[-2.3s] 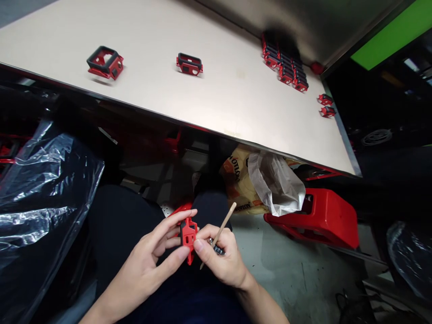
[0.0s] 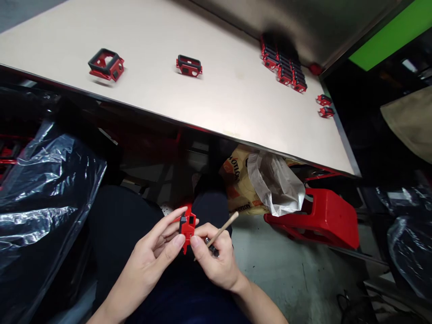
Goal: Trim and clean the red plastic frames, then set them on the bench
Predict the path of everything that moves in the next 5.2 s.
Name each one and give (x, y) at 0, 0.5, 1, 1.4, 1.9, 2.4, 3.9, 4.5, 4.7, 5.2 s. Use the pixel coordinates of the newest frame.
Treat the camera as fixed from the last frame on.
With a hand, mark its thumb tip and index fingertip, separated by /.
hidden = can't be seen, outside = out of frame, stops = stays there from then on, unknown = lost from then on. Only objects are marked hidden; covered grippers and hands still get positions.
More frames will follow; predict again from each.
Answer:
red and black plastic frame: (188, 229) (181, 237) (185, 240) (186, 239) (186, 239) (186, 238) (160, 234) (182, 241) (188, 236) (181, 247)
thin wooden stick: (217, 235) (206, 288) (220, 259) (226, 249) (226, 240) (221, 235) (225, 233) (212, 246) (219, 233) (226, 231)
small metal nippers: (213, 250) hidden hidden hidden hidden (218, 246) hidden hidden (216, 245) (212, 233)
left hand: (184, 229)/(185, 209) (180, 245)/(188, 215) (186, 254)/(182, 212) (186, 252)/(182, 211) (186, 251)/(182, 210) (190, 253)/(182, 209) (138, 225)/(178, 217) (177, 226)/(193, 243) (188, 246)/(184, 214) (192, 264)/(181, 219)
right hand: (190, 239)/(187, 249) (189, 247)/(182, 237) (198, 237)/(184, 231) (198, 238)/(186, 237) (195, 239)/(185, 242) (197, 236)/(184, 242) (208, 229)/(193, 243) (186, 251)/(187, 255) (191, 236)/(192, 251) (206, 237)/(193, 236)

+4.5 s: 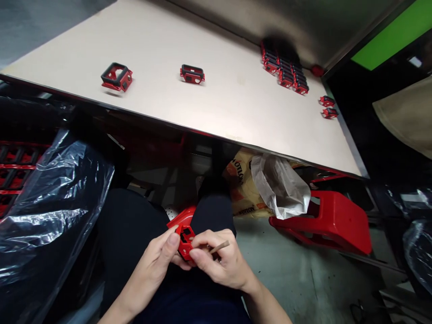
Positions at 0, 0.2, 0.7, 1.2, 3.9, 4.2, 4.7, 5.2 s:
red and black plastic frame: (187, 243) (193, 238) (186, 248) (187, 255) (174, 191) (162, 222) (169, 231) (172, 237)
thin wooden stick: (216, 248) (223, 235) (230, 233) (229, 228) (193, 171) (185, 203) (193, 211) (196, 216)
small metal nippers: hidden (220, 247) (216, 235) hidden hidden hidden hidden hidden
left hand: (182, 228)/(198, 245) (193, 248)/(188, 216) (197, 265)/(186, 221) (196, 275)/(189, 226) (161, 201)/(167, 187) (171, 228)/(151, 198) (181, 236)/(164, 211) (179, 243)/(167, 217)
right hand: (191, 252)/(192, 257) (196, 238)/(196, 253) (210, 238)/(198, 238) (213, 234)/(202, 240) (175, 193)/(190, 199) (159, 228)/(179, 232) (173, 232)/(184, 243) (177, 235)/(187, 248)

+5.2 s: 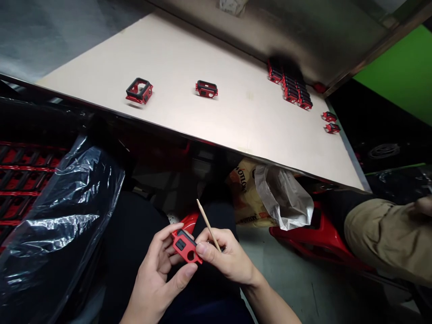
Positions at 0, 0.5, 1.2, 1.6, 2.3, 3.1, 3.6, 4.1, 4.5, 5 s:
red and black plastic frame: (187, 248) (195, 250) (198, 263) (199, 262) (204, 259) (195, 253) (195, 250) (197, 252) (200, 248) (198, 244)
thin wooden stick: (209, 227) (215, 234) (231, 211) (221, 233) (221, 229) (211, 272) (225, 237) (220, 236) (223, 235) (215, 245)
left hand: (195, 254)/(179, 226) (181, 238)/(192, 232) (201, 291)/(197, 232) (208, 284)/(197, 233) (212, 280)/(204, 234) (198, 254)/(196, 229) (202, 264)/(190, 223) (198, 265)/(193, 225) (192, 257)/(189, 233) (193, 243)/(192, 265)
right hand: (194, 246)/(200, 259) (205, 249)/(203, 254) (216, 221)/(213, 233) (209, 248)/(202, 258) (210, 243)/(210, 257) (203, 263)/(192, 268) (211, 253)/(198, 262) (205, 252)/(203, 266) (203, 249)/(208, 262) (197, 254)/(206, 270)

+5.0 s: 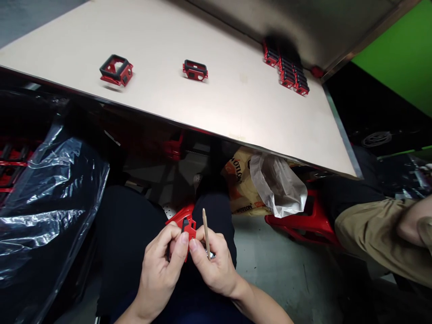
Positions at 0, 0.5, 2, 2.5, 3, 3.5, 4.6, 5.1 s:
red and black plastic frame: (188, 234) (188, 234) (184, 242) (185, 239) (187, 232) (184, 238) (189, 237) (189, 237)
thin wooden stick: (206, 234) (211, 233) (209, 223) (207, 229) (206, 233) (191, 257) (217, 222) (217, 222)
left hand: (184, 233)/(183, 255) (185, 239)/(180, 258) (180, 234)/(178, 258) (177, 231)/(175, 255) (178, 230)/(179, 233) (178, 230)/(188, 217) (189, 249)/(185, 212) (189, 249)/(186, 211)
right hand: (187, 244)/(197, 259) (188, 245)/(195, 259) (190, 238)/(196, 253) (189, 241)/(194, 255) (189, 240)/(185, 248) (197, 243)/(186, 240) (199, 237)/(191, 251) (198, 237)/(194, 251)

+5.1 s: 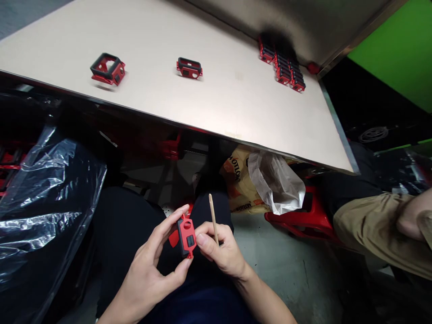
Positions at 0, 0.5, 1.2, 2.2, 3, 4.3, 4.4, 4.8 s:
red and black plastic frame: (187, 236) (186, 237) (168, 242) (172, 252) (172, 242) (190, 252) (192, 252) (193, 253)
thin wooden stick: (214, 221) (213, 220) (224, 214) (208, 221) (194, 212) (173, 213) stops
small metal nippers: hidden hidden hidden hidden hidden (218, 249) (216, 252) (208, 268)
left hand: (187, 248)/(184, 210) (190, 249)/(184, 213) (156, 253)/(179, 214) (154, 236)/(192, 245) (186, 263)/(182, 218) (194, 267)/(191, 225) stops
right hand: (195, 236)/(192, 250) (194, 238)/(193, 249) (211, 229)/(194, 246) (194, 241)/(194, 242) (196, 222)/(194, 245) (210, 270)/(204, 238) (214, 269)/(208, 241) (204, 295)/(204, 258)

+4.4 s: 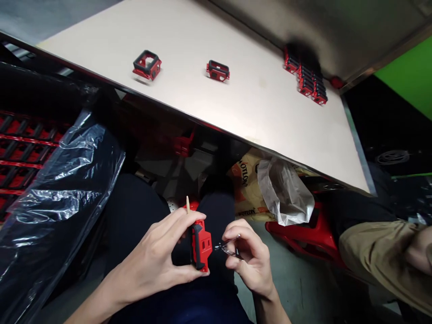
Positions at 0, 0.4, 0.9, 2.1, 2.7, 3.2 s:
red and black plastic frame: (202, 246) (205, 247) (206, 247) (204, 244) (196, 243) (196, 231)
thin wooden stick: (188, 206) (190, 206) (191, 206) (187, 206) (206, 210) (227, 219)
small metal nippers: (228, 249) (220, 263) (221, 265) hidden hidden hidden
left hand: (202, 263)/(207, 220) (203, 262)/(206, 223) (206, 263)/(207, 222) (204, 255)/(206, 219) (205, 267)/(204, 215) (195, 243)/(199, 203)
right hand: (227, 265)/(219, 238) (216, 287)/(217, 253) (213, 282)/(213, 255) (224, 223)/(226, 226) (205, 234)/(211, 248) (204, 239)/(193, 242)

